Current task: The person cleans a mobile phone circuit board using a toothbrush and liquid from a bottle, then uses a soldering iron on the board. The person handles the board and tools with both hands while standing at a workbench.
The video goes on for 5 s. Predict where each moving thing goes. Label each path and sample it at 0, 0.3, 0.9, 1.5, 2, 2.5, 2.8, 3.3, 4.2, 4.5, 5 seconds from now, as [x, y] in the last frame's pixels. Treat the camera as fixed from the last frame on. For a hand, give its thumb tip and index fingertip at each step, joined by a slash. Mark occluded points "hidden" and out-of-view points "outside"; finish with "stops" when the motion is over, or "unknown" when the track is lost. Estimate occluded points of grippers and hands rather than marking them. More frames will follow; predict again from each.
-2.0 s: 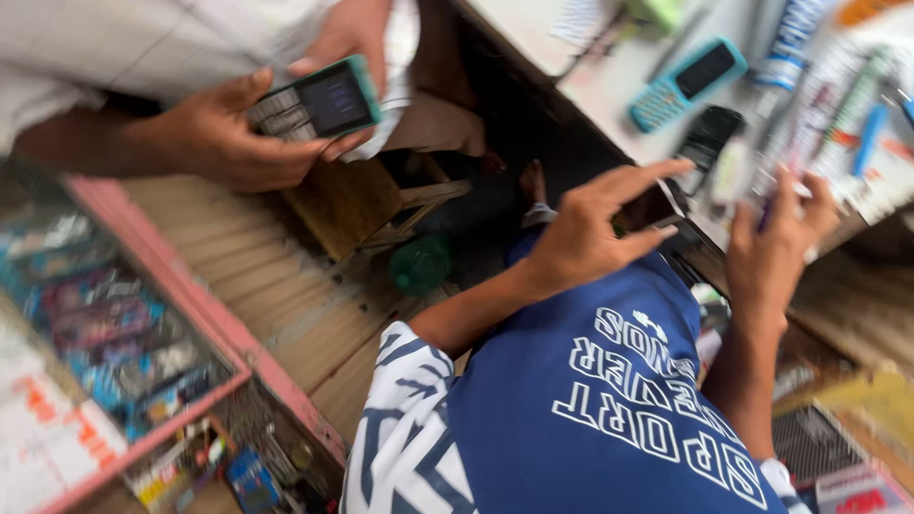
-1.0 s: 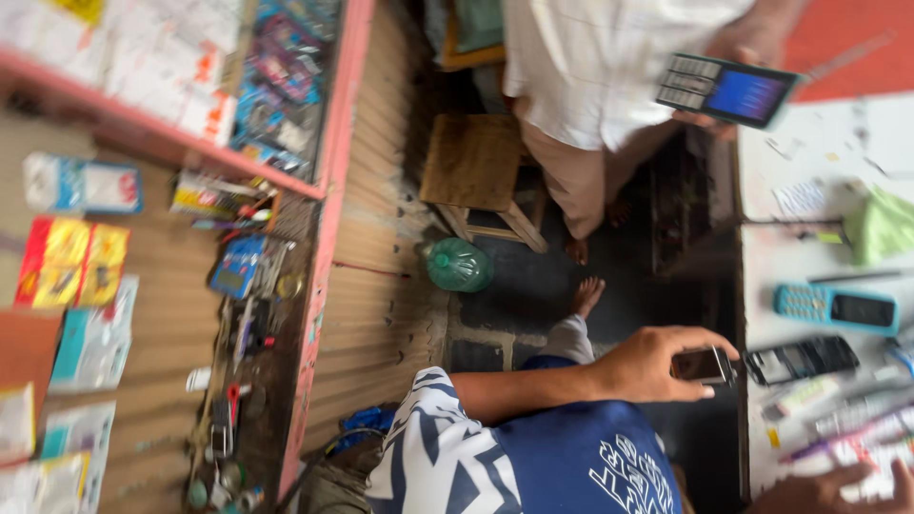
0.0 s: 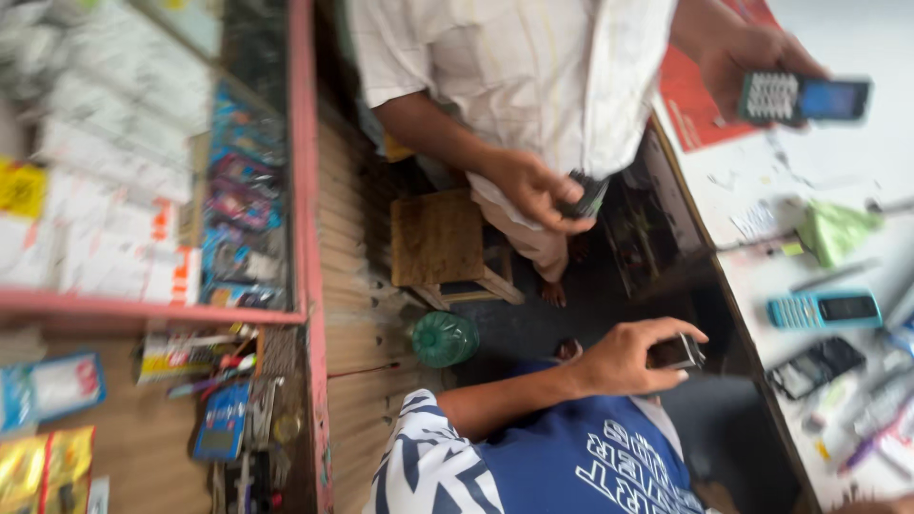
green phone circuit board with screen: [674, 353] [665, 358] [662, 362] [662, 364] [658, 367] [659, 365] [658, 367] [665, 373] [717, 391] [770, 406] [801, 410]
left hand: [680, 375]/[700, 336] [666, 375]/[696, 343] [661, 381]/[696, 352] [663, 384]/[697, 352] [664, 389]/[692, 358] [661, 388]/[694, 358] [661, 389]/[693, 359] [671, 396]/[701, 365] [717, 413]/[753, 385] [765, 428]/[811, 402] [794, 432]/[845, 404]
right hand: [908, 411]/[902, 398] outside [911, 469]/outside [901, 449]/outside [894, 459]/outside [895, 463]/outside [894, 467]/outside [885, 464]/[910, 456] [876, 464]/[899, 461] [870, 451]/[889, 452] [864, 453]/[886, 456]

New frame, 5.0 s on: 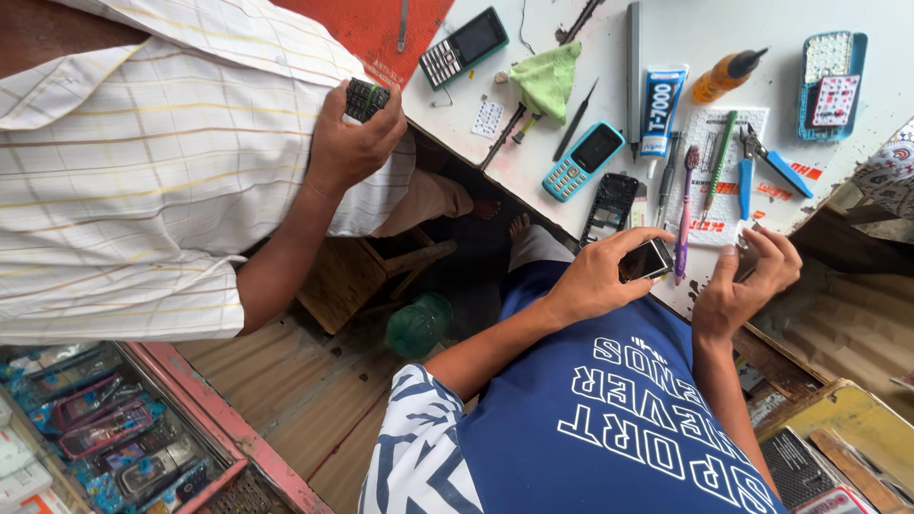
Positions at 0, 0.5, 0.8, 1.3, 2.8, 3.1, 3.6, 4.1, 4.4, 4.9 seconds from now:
green phone circuit board with screen: [644, 260] [648, 221] [648, 224] [647, 246] [645, 264] stops
left hand: [651, 282]/[668, 233] [652, 246]/[674, 197] [650, 247]/[673, 200] [650, 268]/[671, 221] [650, 284]/[668, 240] stops
right hand: [728, 247]/[742, 239] [780, 273]/[801, 258] [784, 276]/[808, 261] [779, 266]/[798, 256] [776, 258]/[795, 245] stops

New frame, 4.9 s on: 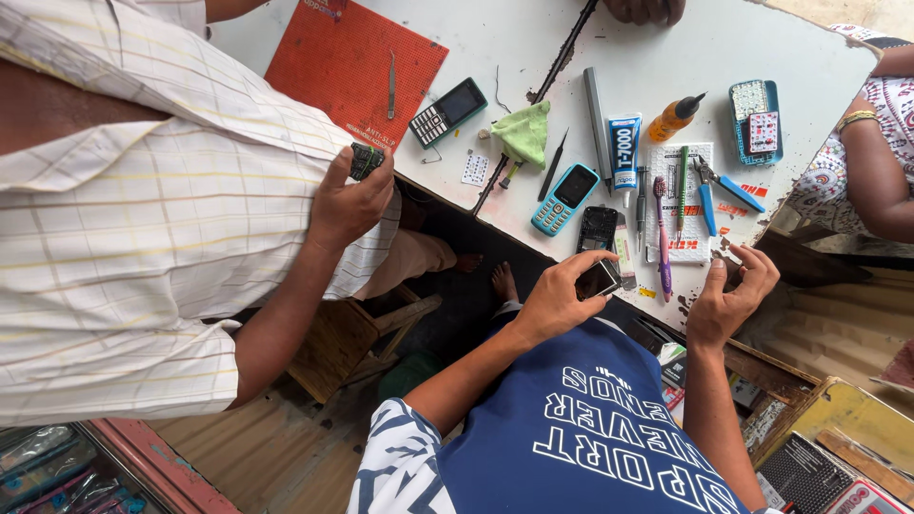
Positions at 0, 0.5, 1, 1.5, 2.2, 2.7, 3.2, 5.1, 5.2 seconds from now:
green phone circuit board with screen: [597, 280] [596, 280] [595, 283] [593, 282] [614, 275] [593, 250] [543, 242] [561, 227] [558, 223]
orange bottle with black nozzle: [673, 119] [673, 119] [673, 119] [673, 119] [673, 119] [673, 119] hidden hidden [728, 215]
left hand: [607, 297]/[614, 257] [608, 297]/[614, 255] [606, 299]/[612, 261] [604, 298]/[611, 259] [618, 293]/[630, 248] [610, 268]/[599, 208] [513, 202]/[560, 192] [516, 188]/[569, 174] [515, 184]/[567, 171]
right hand: [719, 264]/[731, 251] [717, 264]/[730, 251] [716, 264]/[729, 251] [716, 264]/[728, 253] [652, 274]/[632, 252] [626, 274]/[628, 242] [678, 250]/[680, 231] unknown

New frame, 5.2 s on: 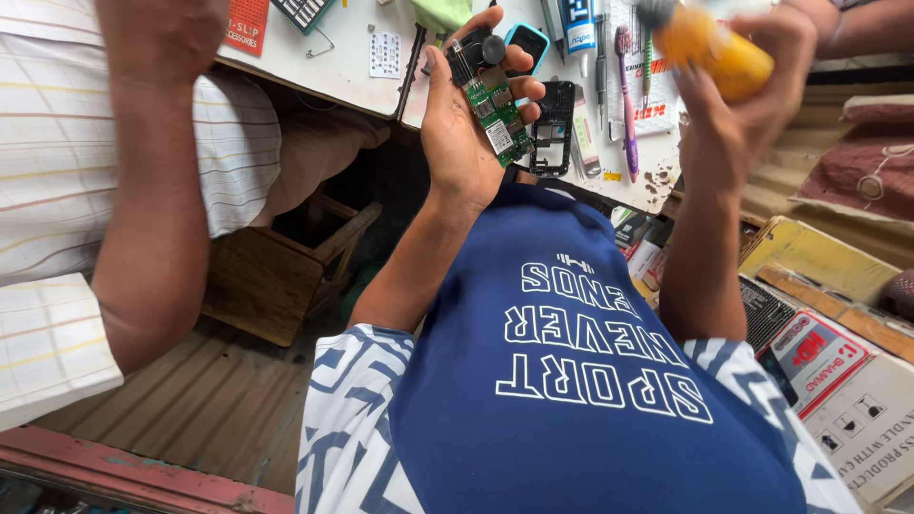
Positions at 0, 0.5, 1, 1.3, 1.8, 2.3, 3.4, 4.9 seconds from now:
green phone circuit board with screen: [491, 100] [500, 102] [500, 105] [498, 106] [501, 108] [502, 111] [522, 122] [487, 135]
orange bottle with black nozzle: [710, 50] [697, 160] [627, 178] [630, 182] [630, 189] [611, 199] [613, 172] hidden
left hand: [423, 52]/[491, 18] [434, 56]/[498, 34] [435, 61]/[506, 55] [436, 61]/[507, 58] [440, 68]/[503, 39] [440, 70]/[500, 39] [466, 81]/[537, 58] [430, 91]/[486, 59]
right hand: [693, 73]/[732, 36] [690, 189]/[746, 121] [631, 212]/[678, 138] [632, 213]/[683, 142] [633, 213]/[684, 146] [616, 227]/[661, 158] [614, 202]/[667, 127] unknown

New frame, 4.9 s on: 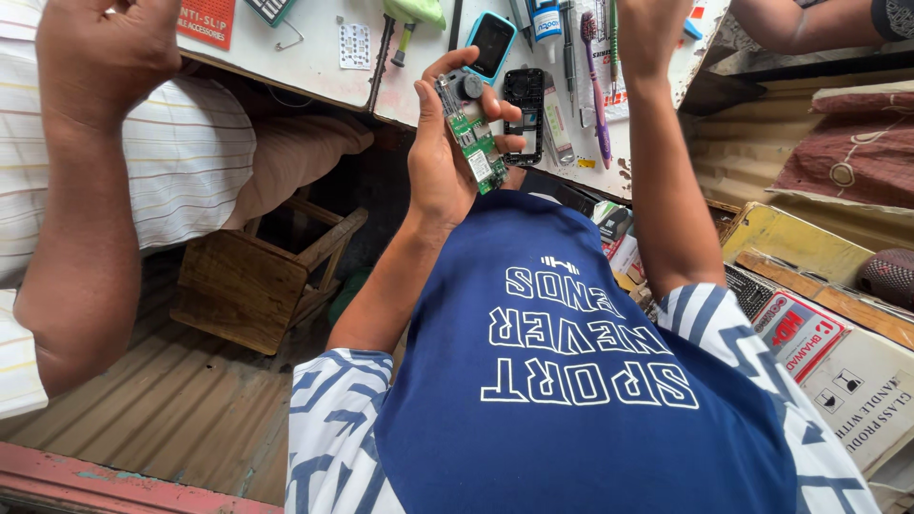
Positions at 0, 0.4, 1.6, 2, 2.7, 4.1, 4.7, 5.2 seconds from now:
green phone circuit board with screen: [473, 131] [460, 126] [473, 94] [461, 99] [472, 113] [494, 125] stops
purple toothbrush: [596, 89] [596, 89] [525, 154] [535, 185] [605, 191] [619, 166] [592, 166] [596, 160]
left hand: [414, 86]/[471, 53] [392, 79]/[460, 44] [406, 60]/[441, 19] [407, 52]/[443, 18] [415, 57]/[459, 23] [455, 62]/[505, 56] [462, 60]/[504, 55] [468, 59]/[510, 51]

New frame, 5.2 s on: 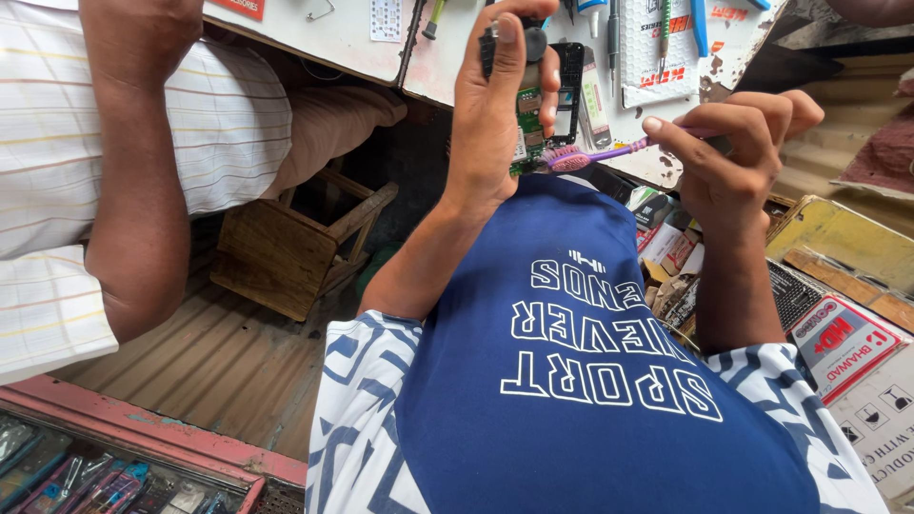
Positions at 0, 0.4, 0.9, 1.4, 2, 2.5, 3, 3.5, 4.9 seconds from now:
green phone circuit board with screen: [527, 100] [523, 100] [509, 93] [483, 92] [513, 88] [519, 95] [516, 98] [520, 103] [527, 106]
orange bottle with black nozzle: hidden hidden hidden outside [733, 151] [664, 157] [665, 159] [672, 154] [663, 137]
purple toothbrush: [636, 146] [651, 125] [649, 20] [639, 47] stops
left hand: [503, 30]/[550, 22] [495, 23]/[545, 16] [454, 19]/[528, 9] [421, 23]/[491, 3] [461, 16]/[521, 6] [468, 27]/[526, 17] [460, 36]/[528, 24] [466, 35]/[536, 25] [466, 44]/[554, 31]
right hand: [653, 138]/[629, 133] [676, 116]/[656, 106] [660, 51]/[675, 14] outside [729, 198]/[746, 116] [655, 194]/[692, 120] [657, 189]/[691, 122] [674, 188]/[705, 115] [671, 154]/[698, 95]

